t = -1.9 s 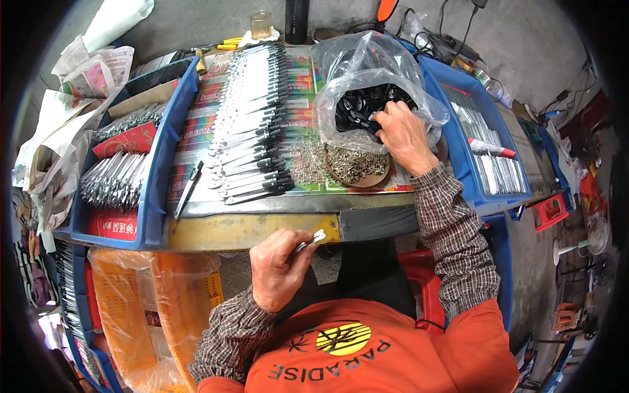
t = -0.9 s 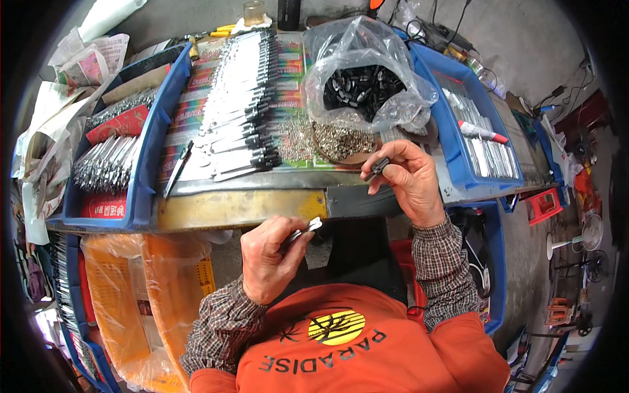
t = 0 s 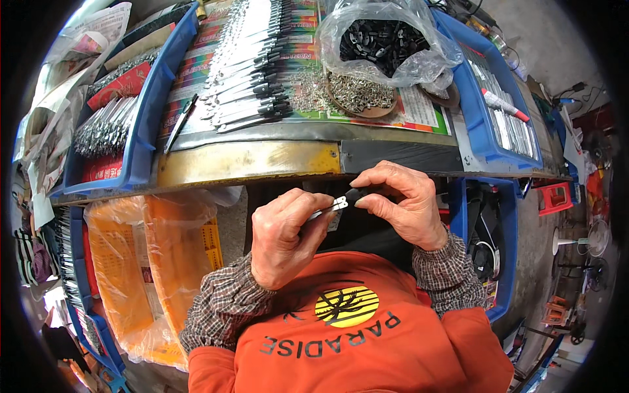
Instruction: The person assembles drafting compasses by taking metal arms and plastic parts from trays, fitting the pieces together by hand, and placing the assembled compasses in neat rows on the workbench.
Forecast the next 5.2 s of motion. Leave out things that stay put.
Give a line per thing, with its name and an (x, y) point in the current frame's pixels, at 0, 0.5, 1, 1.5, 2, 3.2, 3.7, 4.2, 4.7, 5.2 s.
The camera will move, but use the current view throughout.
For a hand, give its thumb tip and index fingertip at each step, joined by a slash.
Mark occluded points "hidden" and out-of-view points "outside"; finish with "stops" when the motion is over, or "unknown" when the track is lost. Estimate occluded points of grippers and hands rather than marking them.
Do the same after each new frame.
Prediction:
pair of silver compass legs: (327, 208) (330, 215) (326, 225) (331, 235) (333, 245) hidden hidden hidden hidden hidden
black plastic compass head: (354, 196) (348, 204) (342, 218) (342, 229) (344, 240) (343, 241) (343, 235) (342, 214) (316, 194) (322, 194)
left hand: (326, 217)/(328, 205) (329, 219)/(333, 209) (327, 229)/(328, 219) (330, 239)/(331, 229) (334, 248)/(332, 239) (332, 247)/(331, 239) (333, 242)/(333, 233) (329, 224)/(328, 212) (306, 201)/(303, 192) (309, 203)/(308, 194)
right hand: (358, 202)/(358, 184) (352, 211)/(347, 195) (344, 223)/(338, 211) (344, 235)/(342, 222) (345, 245)/(344, 233) (345, 247)/(344, 235) (344, 241)/(343, 229) (365, 200)/(362, 185) (372, 120)/(374, 103) (380, 119)/(377, 113)

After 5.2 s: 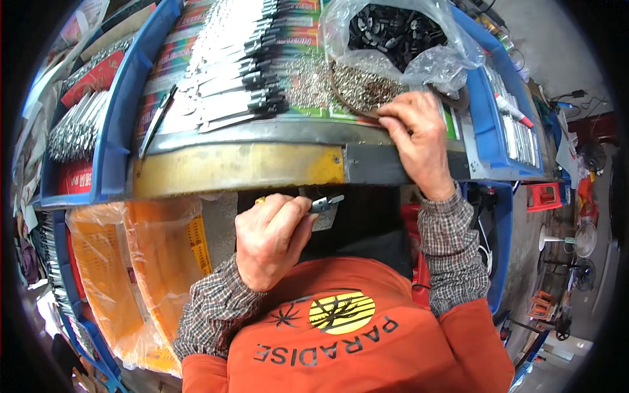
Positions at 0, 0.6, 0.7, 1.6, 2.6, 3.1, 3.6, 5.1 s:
black plastic compass head: (321, 204) (328, 215) (329, 218) (324, 223) (345, 206) (317, 197) (320, 200) (331, 214)
left hand: (306, 213)/(306, 204) (314, 229)/(312, 219) (316, 228)/(317, 220) (311, 231)/(315, 222) (319, 218)/(328, 203) (301, 210)/(302, 200) (304, 213)/(306, 204) (314, 225)/(317, 216)
right hand: (387, 119)/(385, 112) (356, 194)/(360, 185) (343, 213)/(347, 204) (337, 231)/(332, 215) (353, 192)/(349, 183) (377, 121)/(386, 106) (379, 120)/(383, 113) (340, 222)/(342, 215)

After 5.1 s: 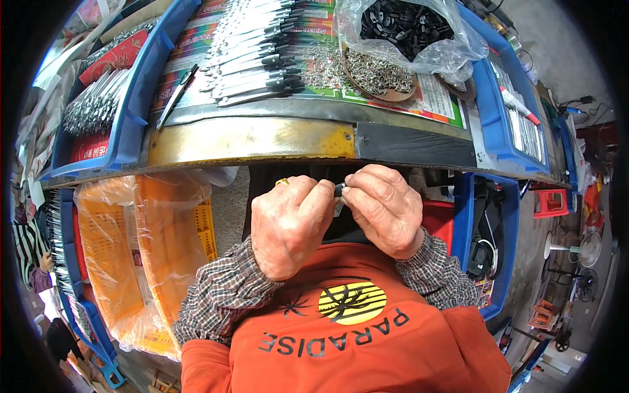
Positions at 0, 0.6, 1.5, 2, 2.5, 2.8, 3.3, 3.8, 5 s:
pair of silver compass legs: hidden hidden hidden hidden hidden hidden (301, 154) (254, 80) hidden
black plastic compass head: (340, 189) (337, 184) (332, 176) (335, 179) (335, 179) (328, 168) (317, 149) hidden hidden
left hand: (323, 200)/(327, 189) (323, 200)/(328, 187) (320, 187)/(324, 176) (323, 191)/(325, 180) (322, 192)/(325, 177) (324, 190)/(327, 178) (300, 161)/(301, 146) (253, 83)/(260, 70) (124, 78)/(124, 75)
right hand: (348, 197)/(351, 188) (338, 180)/(336, 194) (339, 167)/(332, 174) (341, 169)/(335, 172) (336, 170)/(335, 171) (333, 171)/(333, 171) (358, 157)/(354, 147) (354, 159)/(351, 155) (360, 159)/(357, 158)

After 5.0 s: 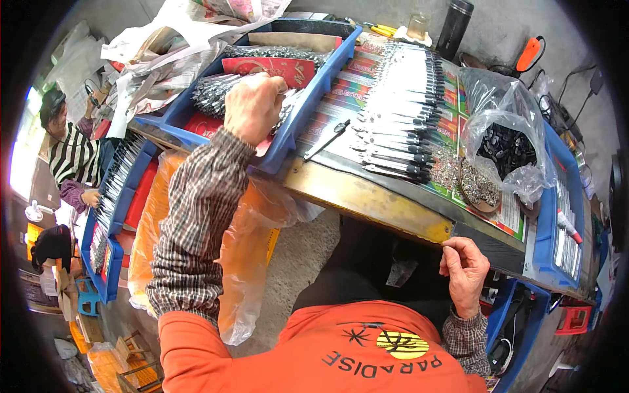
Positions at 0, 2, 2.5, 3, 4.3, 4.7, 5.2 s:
silver metal compass arm: (289, 92) (253, 77) (253, 68) (323, 95) (432, 268) stops
silver metal compass arm: hidden hidden (562, 233) (564, 234) (440, 271) stops
left hand: (281, 93)/(281, 90) (239, 81)/(243, 74) (246, 76)/(248, 72) (318, 120)/(325, 109) (434, 264)/(437, 259) (436, 268)/(440, 264) (436, 269)/(440, 265)
right hand: (446, 247)/(444, 246) (561, 240)/(565, 231) (559, 233)/(565, 224) (564, 236)/(566, 236) (429, 280)/(439, 246) (424, 278)/(439, 244) (423, 281)/(437, 245)

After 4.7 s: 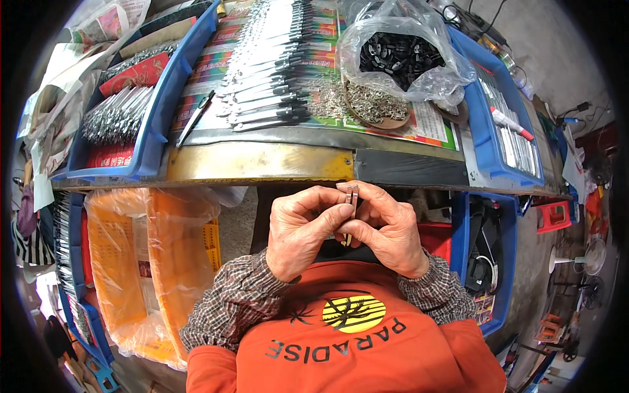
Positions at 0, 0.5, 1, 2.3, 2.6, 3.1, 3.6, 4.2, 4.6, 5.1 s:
silver metal compass arm: (347, 211) (347, 211) (342, 204) hidden (323, 186) (322, 192) (337, 205) (340, 220) (342, 231) (340, 236)
silver metal compass arm: (353, 211) (352, 211) (349, 204) hidden (324, 189) (323, 195) (339, 209) (341, 223) (344, 233) (341, 238)
black plastic compass head: hidden hidden hidden hidden hidden hidden (372, 190) (358, 213) (355, 228) (351, 231)
right hand: (341, 224)/(343, 181) (341, 227)/(341, 183) (340, 220)/(340, 177) (404, 77)/(405, 70) (403, 69)/(399, 64) (395, 98)/(396, 86) (376, 192)/(368, 178) (365, 215)/(357, 202) (360, 229)/(352, 218) (351, 239)/(352, 226)

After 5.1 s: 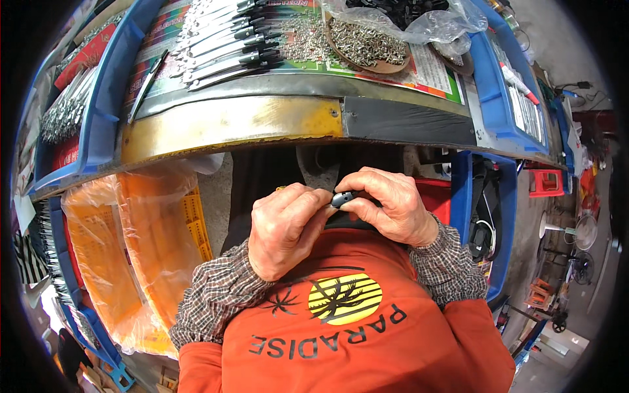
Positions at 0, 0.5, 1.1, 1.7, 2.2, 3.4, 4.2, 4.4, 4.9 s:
black plastic compass head: (342, 198) (343, 211) (341, 211) (326, 175) (311, 167) (326, 181) (326, 184) (325, 181) (338, 176)
left hand: (324, 210)/(327, 200) (328, 219)/(329, 210) (327, 220)/(327, 209) (310, 189)/(312, 175) (295, 177)/(293, 167) (315, 196)/(313, 182) (308, 196)/(311, 181) (308, 194)/(313, 178) (317, 188)/(326, 170)
right hand: (342, 208)/(343, 193) (347, 214)/(340, 200) (343, 216)/(340, 204) (386, 110)/(392, 92) (374, 81)/(384, 67) (337, 177)/(342, 169) (337, 192)/(335, 177) (336, 187)/(336, 174) (343, 168)/(333, 176)

